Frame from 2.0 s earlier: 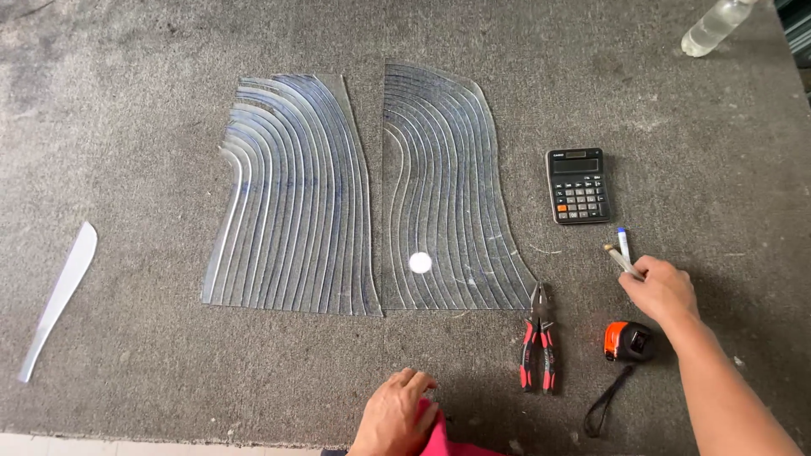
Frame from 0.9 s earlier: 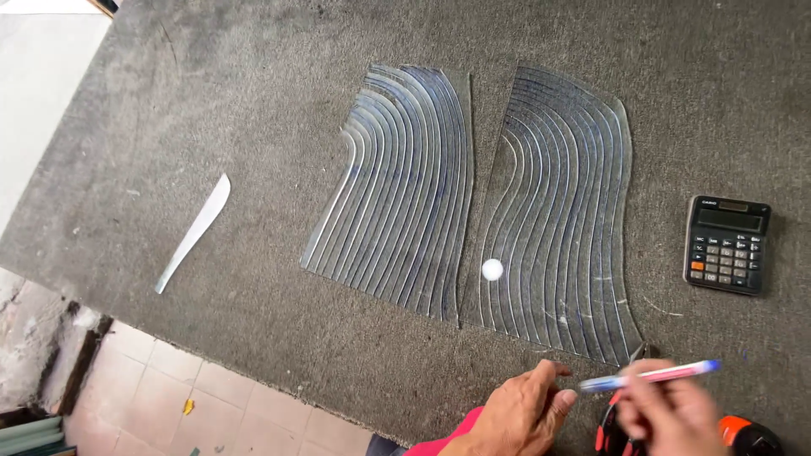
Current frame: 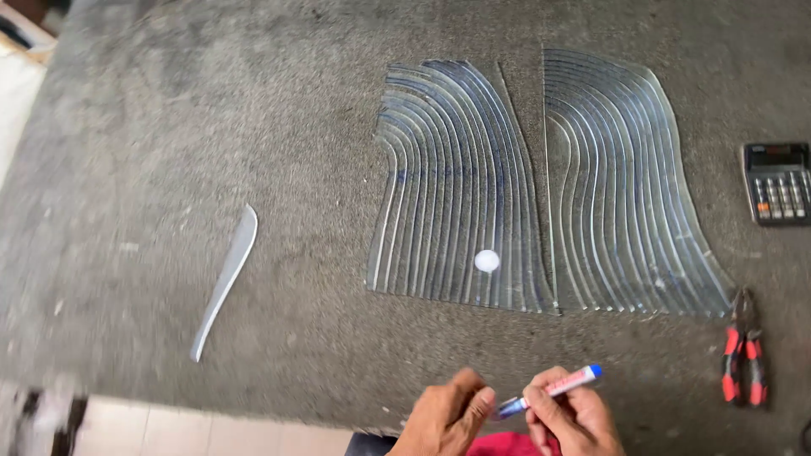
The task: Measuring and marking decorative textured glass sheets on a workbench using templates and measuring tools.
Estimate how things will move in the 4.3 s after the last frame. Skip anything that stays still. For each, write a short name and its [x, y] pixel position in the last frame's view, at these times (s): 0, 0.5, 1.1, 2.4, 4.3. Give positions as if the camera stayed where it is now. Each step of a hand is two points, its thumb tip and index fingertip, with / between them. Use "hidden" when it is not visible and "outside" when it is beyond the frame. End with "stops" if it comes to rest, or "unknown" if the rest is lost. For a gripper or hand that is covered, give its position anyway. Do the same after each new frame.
white marker pen with blue end: [551, 390] [535, 333] [545, 305] [527, 294] outside
left hand: [490, 393]/[481, 403] [407, 304]/[412, 237] [428, 294]/[441, 241] [461, 174]/[468, 127] [395, 313]/[385, 277]
right hand: [536, 394]/[532, 398] [533, 348]/[550, 344] [534, 317]/[568, 316] [534, 332]/[555, 324] [794, 418]/outside

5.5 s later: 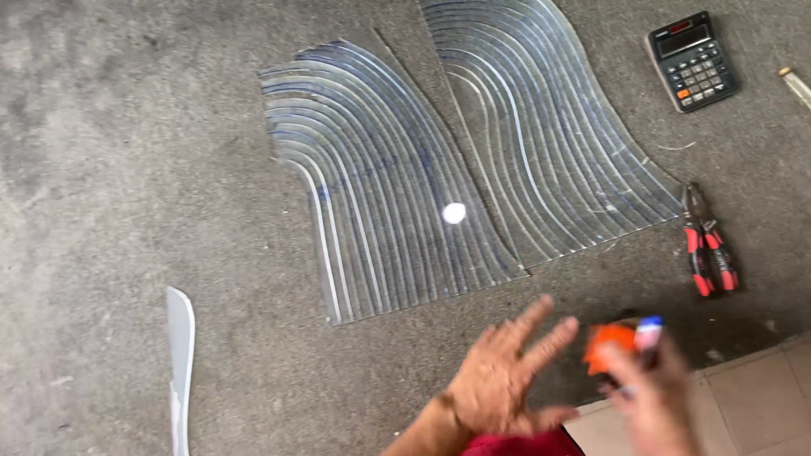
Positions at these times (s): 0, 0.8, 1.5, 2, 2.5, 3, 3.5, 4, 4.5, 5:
white marker pen with blue end: [648, 342] [378, 429] [392, 388] [406, 374] [365, 362] [363, 355] [337, 352] [404, 370] [355, 379] [362, 405]
orange and black tape measure: [615, 348] [319, 447] [254, 269] [300, 214] [309, 214] [303, 224] [269, 297] [280, 294] stops
small clear pen cap: hidden hidden hidden [386, 405] [332, 343] [340, 387] [302, 352] [302, 363] [301, 376] [318, 403]
left hand: [564, 408]/[561, 320] outside/[343, 394] [285, 281]/[250, 246] [304, 233]/[289, 188] [303, 231]/[290, 185] [288, 248]/[284, 199] [280, 351]/[267, 296] [293, 379]/[278, 421] [287, 378]/[297, 377] [312, 399]/[309, 405]
right hand: [615, 354]/[622, 330] [341, 455]/[345, 417] [355, 398]/[365, 376] [394, 366]/[372, 375] [338, 358]/[342, 350] [349, 368]/[341, 369] [322, 357]/[316, 358] [392, 376]/[385, 374] [340, 390]/[334, 358] [348, 408]/[344, 400]

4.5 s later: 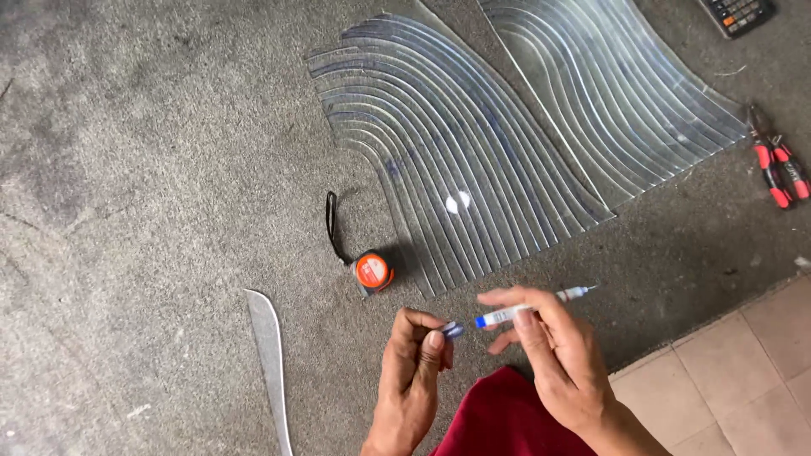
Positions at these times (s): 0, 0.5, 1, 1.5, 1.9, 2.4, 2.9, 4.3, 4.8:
white marker pen with blue end: [532, 308] [523, 343] [524, 339] [547, 318] [501, 311] [506, 329] [511, 321] [445, 296] [445, 292]
orange and black tape measure: [371, 271] [371, 271] [371, 271] [371, 271] [411, 293] [345, 265] [374, 216] [383, 204] [384, 203]
small clear pen cap: [451, 331] [476, 353] [482, 350] [511, 345] [486, 348] [495, 375] [496, 354] [472, 322] [471, 319]
left hand: [439, 334]/[445, 333] [467, 351]/[463, 358] [472, 348]/[467, 358] [403, 287]/[360, 234] [413, 290]/[396, 269] [373, 267]/[338, 237] [383, 231]/[369, 186] [390, 220]/[379, 174] [391, 218]/[382, 171]
right hand: [520, 322]/[500, 296] [511, 348]/[504, 342] [500, 350]/[493, 346] [505, 336]/[519, 328] [465, 330]/[478, 326] [465, 343]/[488, 347] [477, 330]/[481, 330] [424, 280]/[425, 276] [426, 277]/[426, 273]

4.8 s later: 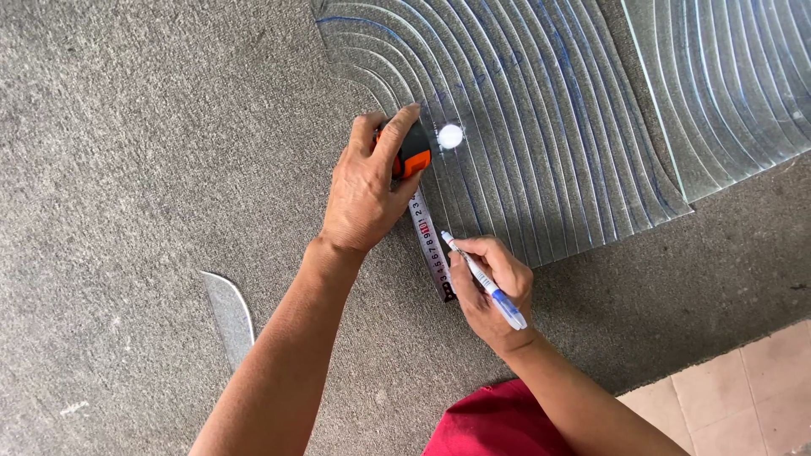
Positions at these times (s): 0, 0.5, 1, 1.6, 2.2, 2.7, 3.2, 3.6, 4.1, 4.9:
white marker pen with blue end: [483, 279] [545, 294] [753, 313] outside [733, 171] [725, 174] [734, 174] outside [710, 252] [742, 191]
orange and black tape measure: [411, 151] [410, 149] [556, 108] [651, 42] [650, 35] [657, 31] [655, 32] [700, 46] [350, 360] [324, 359]
small clear pen cap: [514, 317] [579, 341] [797, 375] outside [788, 204] [775, 208] [781, 210] outside [693, 276] [704, 226]
left hand: [416, 170]/[414, 105] [416, 171]/[410, 104] [552, 135]/[557, 55] [633, 77]/outside [634, 69]/outside [641, 64]/outside [639, 66]/outside [673, 88]/[700, 2] [377, 344]/[316, 339] [505, 238]/[448, 229]
right hand: [459, 256]/[459, 250] [516, 269]/[520, 252] [716, 282]/[730, 266] [780, 231]/[787, 211] [689, 142]/[688, 141] [681, 146]/[682, 143] [697, 143]/[695, 142] [772, 145]/[786, 129] [681, 242]/[712, 220] [717, 191]/[740, 178]

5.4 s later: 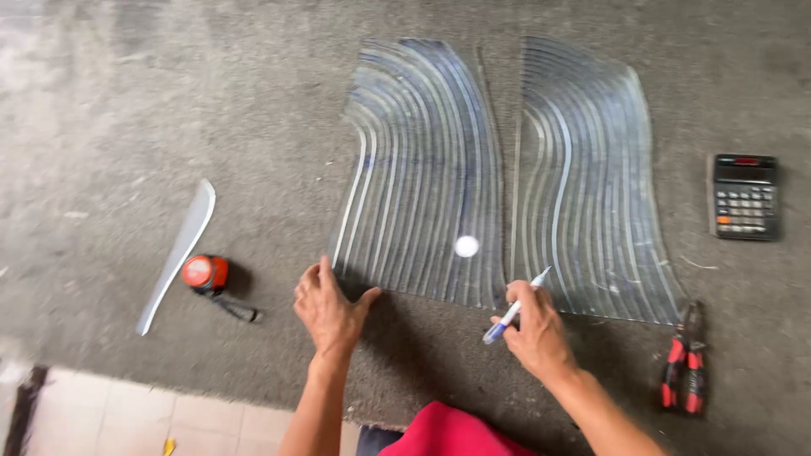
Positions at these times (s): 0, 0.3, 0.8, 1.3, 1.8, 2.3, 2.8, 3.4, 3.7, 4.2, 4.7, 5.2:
white marker pen with blue end: [516, 307] [511, 301] [511, 297] [490, 295] [425, 318] [444, 255] [430, 268] [421, 272] [418, 276] [401, 268] [397, 277] [425, 272]
glass sheet with curved strips: [421, 175] [420, 178] [417, 176] [416, 175] [387, 189] [370, 192] [371, 184] [349, 176] [339, 183] [321, 196] stops
small clear pen cap: [492, 334] [487, 325] [485, 317] [465, 315] [403, 337] [421, 275] [409, 289] [403, 296] [401, 299] [389, 291] [389, 306] [416, 309]
left hand: [379, 291]/[326, 257] [379, 276]/[325, 254] [380, 268]/[327, 252] [365, 251]/[311, 235] [319, 247]/[269, 217] [333, 187]/[296, 154] [347, 176]/[312, 152] [251, 243]/[230, 219] [244, 250]/[224, 224] [264, 220]/[217, 205] [282, 239]/[242, 225] [274, 242]/[241, 226]
right hand: [499, 315]/[511, 295] [496, 312]/[510, 294] [503, 305]/[507, 290] [490, 306]/[489, 292] [428, 330]/[426, 313] [437, 257]/[444, 251] [424, 266]/[429, 261] [405, 278]/[418, 267] [403, 280]/[413, 270] [386, 271]/[399, 268] [376, 318]/[383, 296] [409, 285]/[411, 255]

